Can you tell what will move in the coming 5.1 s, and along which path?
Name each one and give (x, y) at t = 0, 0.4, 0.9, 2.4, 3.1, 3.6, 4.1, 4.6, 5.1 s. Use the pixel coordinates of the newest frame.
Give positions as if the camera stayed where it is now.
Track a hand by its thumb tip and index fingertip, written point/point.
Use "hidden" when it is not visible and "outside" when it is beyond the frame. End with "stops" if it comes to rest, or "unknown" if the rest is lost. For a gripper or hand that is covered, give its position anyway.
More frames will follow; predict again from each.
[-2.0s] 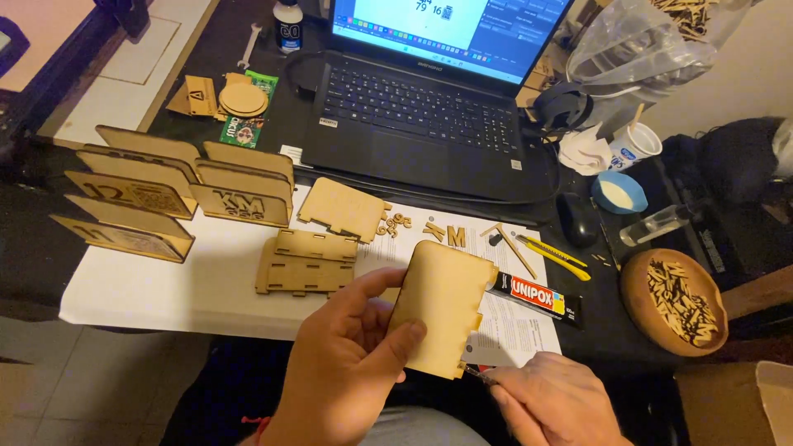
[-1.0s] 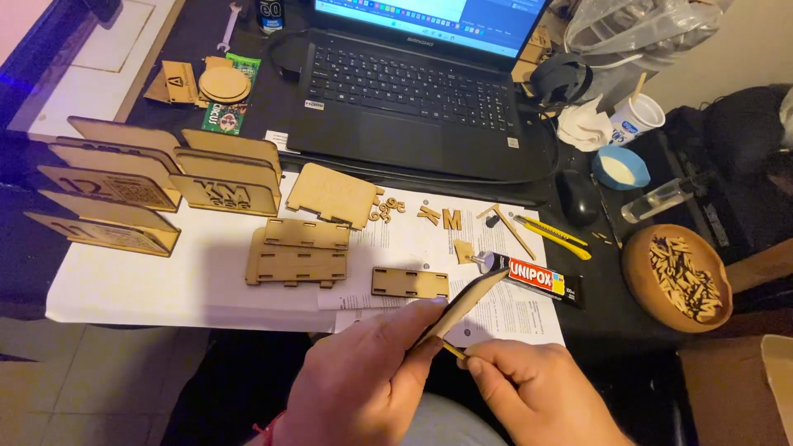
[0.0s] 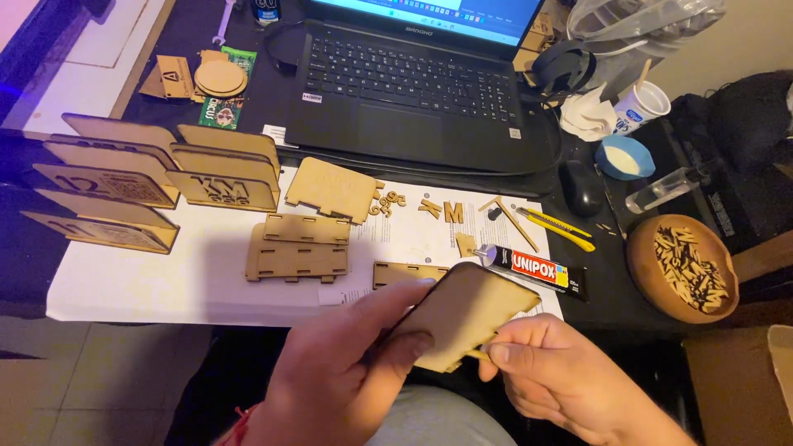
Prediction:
wooden panel engraved with 15 and QR code: (466, 315) (441, 298) (443, 298) (443, 300) (438, 293) (442, 294) (470, 302) (492, 365) (353, 283)
thin wooden glue stick: (478, 356) (481, 361) (477, 367) (472, 361) (470, 370) (526, 346) (599, 340) (637, 340) (536, 234)
left hand: (418, 342)/(425, 292) (412, 324)/(416, 273) (412, 325)/(411, 271) (414, 327)/(414, 276) (414, 313)/(411, 263) (414, 305)/(412, 260) (445, 323)/(443, 298) (442, 360)/(466, 375) (305, 279)/(331, 254)
right hand: (491, 349)/(485, 376) (504, 381)/(493, 353) (504, 378)/(491, 359) (495, 371)/(485, 361) (489, 384)/(482, 366) (536, 349)/(536, 331) (596, 342)/(586, 329) (627, 340)/(622, 326) (544, 241)/(532, 229)

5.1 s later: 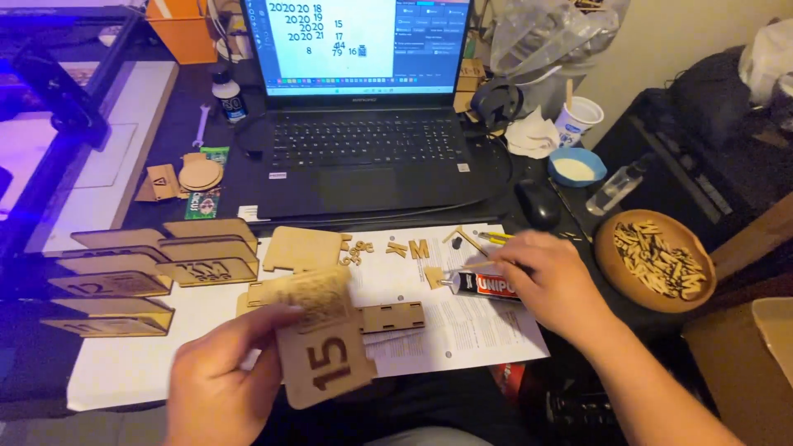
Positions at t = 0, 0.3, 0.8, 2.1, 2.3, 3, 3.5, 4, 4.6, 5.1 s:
wooden panel engraved with 15 and QR code: (320, 337) (354, 309) (376, 293) (402, 274) (396, 299) (385, 316) stops
thin wooden glue stick: (481, 261) (440, 256) (444, 262) stops
left hand: (276, 341)/(295, 315) (322, 319)/(342, 291) (356, 275)/(368, 263) (391, 270)/(386, 272) (358, 295)/(362, 302) (370, 315)/(352, 319) (371, 316)/(351, 321) (371, 319)/(351, 321) (366, 316)/(350, 326) (350, 328)/(355, 328)
right hand: (500, 264)/(489, 255) (458, 258)/(452, 255) (475, 233)/(466, 219) (433, 270)/(425, 257) (417, 303)/(421, 310) (407, 318)/(399, 306) (406, 319)/(405, 308) (405, 320)/(404, 309) (405, 327)/(415, 325) (400, 335)/(406, 325)

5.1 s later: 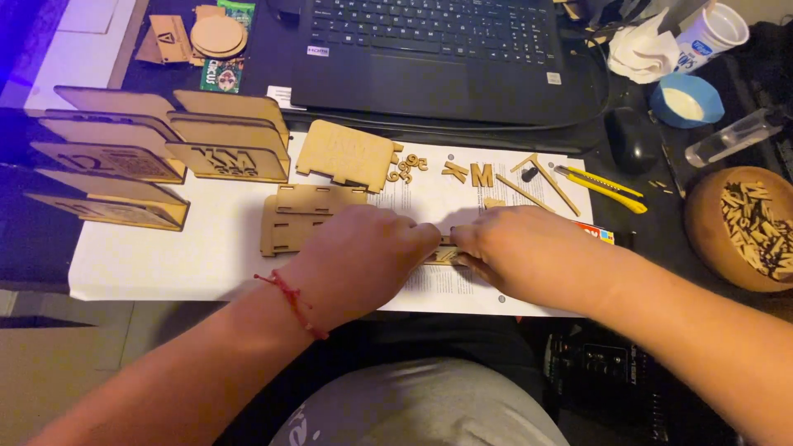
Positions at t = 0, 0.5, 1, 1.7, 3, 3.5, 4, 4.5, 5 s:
wooden panel engraved with 15 and QR code: (444, 250) (446, 251) (437, 248) (437, 252) (520, 201) (536, 297) (512, 264) (455, 253) (536, 310)
narrow slotted wooden base: hidden hidden hidden hidden (469, 227) (498, 344) (525, 399) (519, 381) (567, 413)
left hand: (402, 252)/(407, 253) (400, 251)/(411, 253) (420, 249)/(405, 257) (422, 249)/(402, 258) (429, 311)/(393, 198) (513, 369)/(484, 234) (485, 342)/(490, 269) (478, 312)/(468, 267) (491, 367)/(465, 232)
right hand: (460, 269)/(467, 259) (462, 270)/(481, 262) (421, 263)/(443, 257) (419, 261)/(441, 257) (514, 208)/(501, 197) (529, 285)/(468, 239) (536, 305)/(467, 269) (629, 414)/(485, 257) (567, 399)/(539, 248)

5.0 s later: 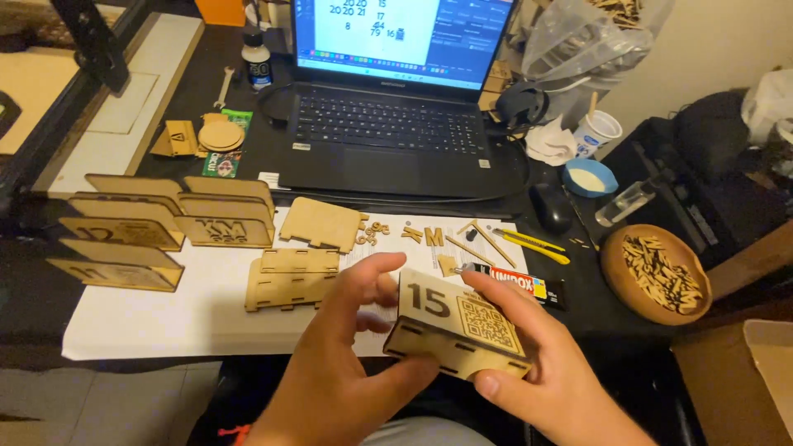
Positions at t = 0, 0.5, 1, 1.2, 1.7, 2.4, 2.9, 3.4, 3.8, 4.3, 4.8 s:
wooden panel engraved with 15 and QR code: (458, 318) (457, 344) (451, 340) (447, 336) (442, 328) (463, 365) (468, 379) (473, 398) (468, 408) (467, 402) (464, 402)
narrow slotted wooden base: (456, 356) (454, 383) (450, 374) (447, 371) (442, 365) (464, 412) (469, 435) hidden hidden hidden hidden
left hand: (428, 363)/(405, 264) (438, 372)/(446, 295) (418, 351)/(439, 294) (421, 346)/(434, 291) (413, 352)/(429, 277) (446, 429)/(429, 299) outside/(430, 322) (439, 442)/(446, 333) (440, 434)/(437, 358) (477, 407)/(448, 358) (452, 394)/(442, 354)
right hand: (480, 378)/(463, 278) (469, 386)/(498, 284) (455, 376)/(472, 293) (452, 370)/(466, 294) (445, 361)/(461, 284) (478, 402)/(487, 312) (504, 443)/(508, 314) (525, 444)/(504, 342) outside/(501, 356) (498, 445)/(502, 352) outside/(500, 355)

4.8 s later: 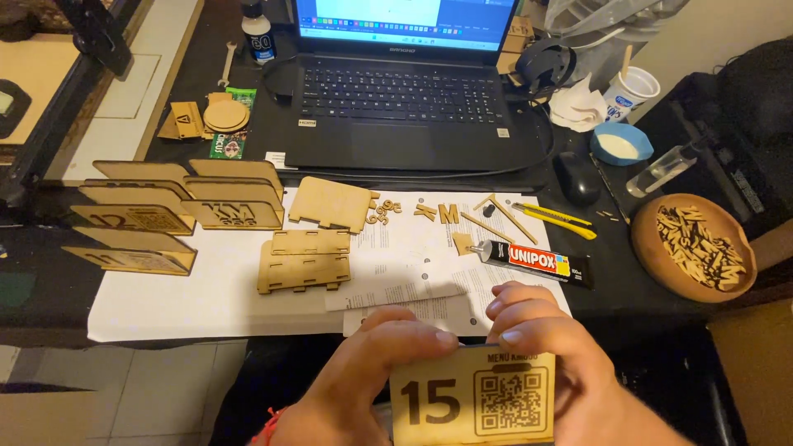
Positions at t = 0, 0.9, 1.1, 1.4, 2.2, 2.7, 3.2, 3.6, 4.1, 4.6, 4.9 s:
wooden panel engraved with 15 and QR code: (472, 396) (477, 402) (478, 397) (476, 383) (470, 396) (472, 396) (471, 387) (470, 384) (470, 384) (458, 377) (453, 364)
narrow slotted wooden base: hidden outside outside (481, 436) hidden hidden hidden hidden hidden hidden hidden
left hand: (458, 390)/(447, 348) (467, 417)/(446, 351) (470, 416)/(451, 348) (443, 409)/(443, 328) (444, 428)/(440, 346) outside/(441, 343) (421, 442)/(441, 348) (431, 392)/(444, 346) (431, 389)/(441, 348) (425, 408)/(432, 338) (397, 416)/(425, 315)
right hand: outside/(513, 344) (511, 440)/(514, 346) (507, 443)/(515, 343) outside/(507, 319) (519, 441)/(504, 341) (536, 429)/(508, 337) (540, 405)/(511, 337) (523, 410)/(504, 342) (519, 407)/(504, 348) (497, 404)/(495, 337) (499, 402)/(491, 315)

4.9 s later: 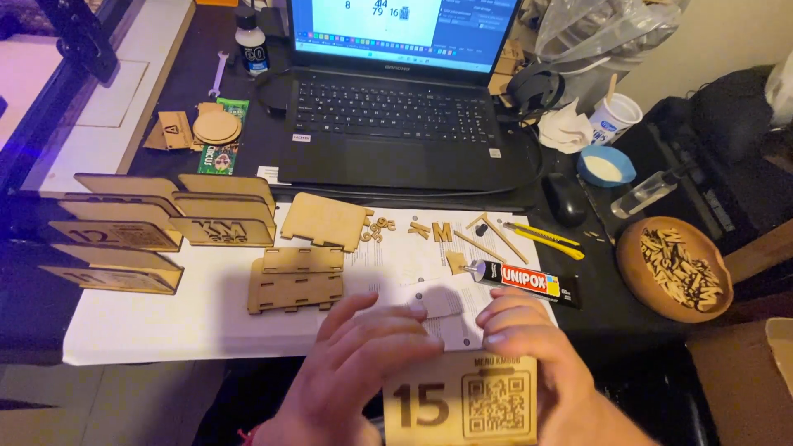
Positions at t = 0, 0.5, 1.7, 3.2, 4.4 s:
wooden panel engraved with 15 and QR code: (460, 400) (468, 391) (463, 440) (443, 352) (388, 283)
narrow slotted wooden base: hidden (469, 437) (467, 417) (461, 328) (402, 288)
left hand: outside/(431, 347) outside/(433, 333) (407, 435)/(412, 430) (465, 414)/(438, 295) (403, 273)/(409, 246)
right hand: (505, 438)/(494, 346) outside/(505, 343) (519, 381)/(472, 401) (466, 350)/(462, 341) (516, 347)/(514, 343)

